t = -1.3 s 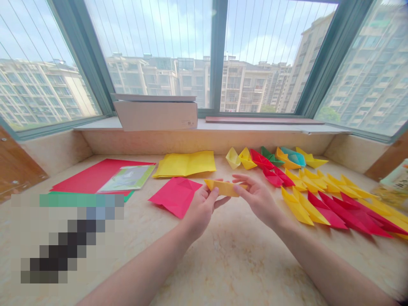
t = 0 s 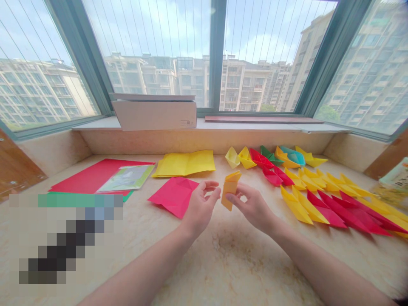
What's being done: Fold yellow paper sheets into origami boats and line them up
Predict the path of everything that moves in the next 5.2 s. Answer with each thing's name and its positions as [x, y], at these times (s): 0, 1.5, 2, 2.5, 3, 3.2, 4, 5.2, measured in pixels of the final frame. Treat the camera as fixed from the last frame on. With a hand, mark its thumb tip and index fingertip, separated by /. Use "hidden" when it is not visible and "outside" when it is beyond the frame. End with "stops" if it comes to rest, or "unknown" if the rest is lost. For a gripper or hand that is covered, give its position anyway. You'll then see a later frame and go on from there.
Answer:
yellow origami boat: [229, 189] [217, 193] [220, 186] [221, 189] [224, 193] [223, 193] [216, 181] [253, 188]
left hand: [221, 189]/[219, 186] [218, 186]/[228, 189] [215, 184]/[224, 180] [223, 190]/[228, 189] [224, 190]/[228, 190] [219, 187]/[226, 189] [217, 180]/[219, 187] [270, 189]/[244, 171]
right hand: [227, 194]/[224, 196] [230, 200]/[217, 188] [232, 190]/[227, 178] [232, 190]/[231, 189] [230, 192]/[231, 195] [230, 191]/[231, 196] [233, 184]/[230, 190] [376, 219]/[366, 210]

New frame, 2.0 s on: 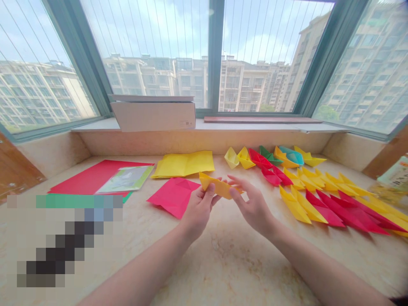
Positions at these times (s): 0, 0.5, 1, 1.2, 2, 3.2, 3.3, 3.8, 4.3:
yellow origami boat: [219, 186] [219, 190] [223, 193] [222, 194] [215, 182] [254, 188] [265, 192] [287, 205] [275, 219]
left hand: [214, 184]/[222, 180] [221, 190]/[226, 189] [223, 191]/[227, 191] [218, 187]/[224, 189] [215, 180]/[217, 187] [268, 190]/[243, 171] [280, 193]/[250, 173] [294, 202]/[272, 188] [272, 217]/[264, 196]
right hand: [231, 190]/[226, 178] [230, 191]/[230, 190] [229, 192]/[230, 196] [229, 191]/[230, 197] [231, 184]/[228, 190] [374, 218]/[364, 209] [367, 216]/[357, 209] [329, 235]/[313, 216] [300, 245]/[284, 229]

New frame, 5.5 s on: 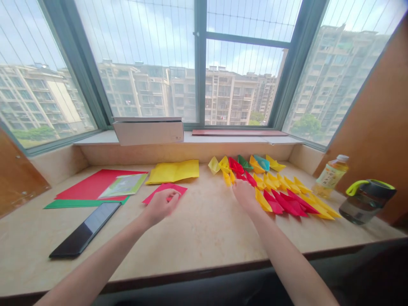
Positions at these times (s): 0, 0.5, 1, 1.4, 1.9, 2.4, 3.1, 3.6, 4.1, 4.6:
creased yellow paper sheet: [174, 172] [176, 171] [168, 170] [162, 169] [158, 172] [177, 152] [204, 198] [204, 195] [204, 204] [193, 189]
left hand: [179, 195]/[181, 198] [181, 182]/[181, 176] unknown
right hand: [236, 184]/[237, 187] [235, 190]/[236, 194] [237, 186]/[237, 181] [235, 185]/[236, 180] [237, 187]/[237, 184] [223, 187]/[223, 179] [221, 189]/[217, 189] [221, 192]/[216, 189] [221, 198]/[217, 193] [218, 200]/[209, 189]

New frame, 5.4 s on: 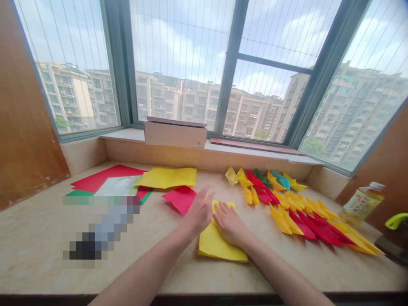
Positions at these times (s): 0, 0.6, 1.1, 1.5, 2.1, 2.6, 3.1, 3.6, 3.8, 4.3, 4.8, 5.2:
creased yellow paper sheet: [221, 235] [220, 227] [221, 225] [235, 221] [230, 213] [223, 203] [231, 209] [234, 211] [231, 207] [231, 197] stops
left hand: [211, 209]/[216, 194] [213, 217]/[218, 212] [213, 217]/[212, 219] [223, 218]/[223, 217] [220, 201]/[216, 190] [214, 192]/[212, 192] [221, 197]/[223, 194] [221, 197]/[224, 201] [218, 192]/[220, 193] [220, 194]/[220, 191] [222, 196]/[222, 192] [220, 194]/[219, 189]
right hand: [214, 216]/[214, 206] [216, 244]/[216, 224] [230, 255]/[221, 247] [254, 222]/[243, 223] [242, 201]/[245, 206] [249, 190]/[240, 185] [240, 198]/[241, 185] [240, 199]/[241, 185] [241, 197]/[243, 182] [244, 193]/[247, 182] [244, 195]/[238, 188] [245, 193]/[236, 191]

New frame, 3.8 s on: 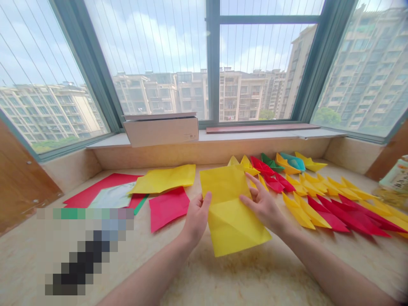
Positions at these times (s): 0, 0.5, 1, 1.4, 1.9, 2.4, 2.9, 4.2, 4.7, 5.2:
creased yellow paper sheet: [232, 208] [232, 195] [233, 197] [232, 195] [228, 196] [232, 204] [237, 209] [234, 192] [229, 192] [226, 190]
left hand: [213, 193]/[219, 192] [217, 195]/[218, 189] [218, 197]/[220, 190] [216, 195]/[217, 186] [208, 188]/[218, 188] [218, 195]/[217, 191] [212, 193]/[214, 189] [223, 198]/[226, 198] [231, 211]/[235, 207] [231, 213]/[238, 214]
right hand: [243, 195]/[246, 175] [247, 188]/[250, 173] [246, 191]/[239, 182] [248, 188]/[238, 186] [248, 189]/[238, 186] [245, 195]/[236, 186] [249, 199]/[245, 195] [251, 185]/[243, 179] [247, 194]/[238, 186] [255, 188]/[239, 185]

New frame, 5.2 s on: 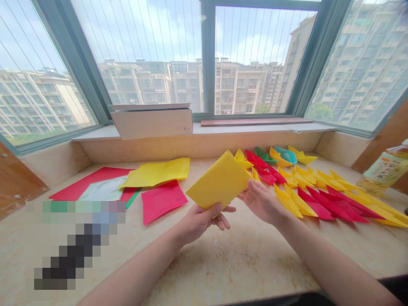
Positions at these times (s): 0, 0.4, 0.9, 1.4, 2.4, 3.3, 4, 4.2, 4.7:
creased yellow paper sheet: [219, 183] [219, 185] [227, 193] [236, 184] [222, 209] [221, 215] [222, 223] [219, 221] [218, 210]
left hand: [223, 205]/[230, 206] [225, 207]/[228, 214] [214, 202]/[217, 197] [219, 214]/[219, 186] [212, 195]/[210, 181] [210, 193]/[212, 202] [203, 191]/[207, 206] stops
right hand: [247, 180]/[231, 177] [242, 185]/[230, 193] [248, 178]/[228, 184] [247, 175]/[243, 166] [227, 202]/[221, 193] [232, 201]/[220, 191] [243, 201]/[217, 204] [239, 203]/[216, 207] [232, 201]/[219, 195]

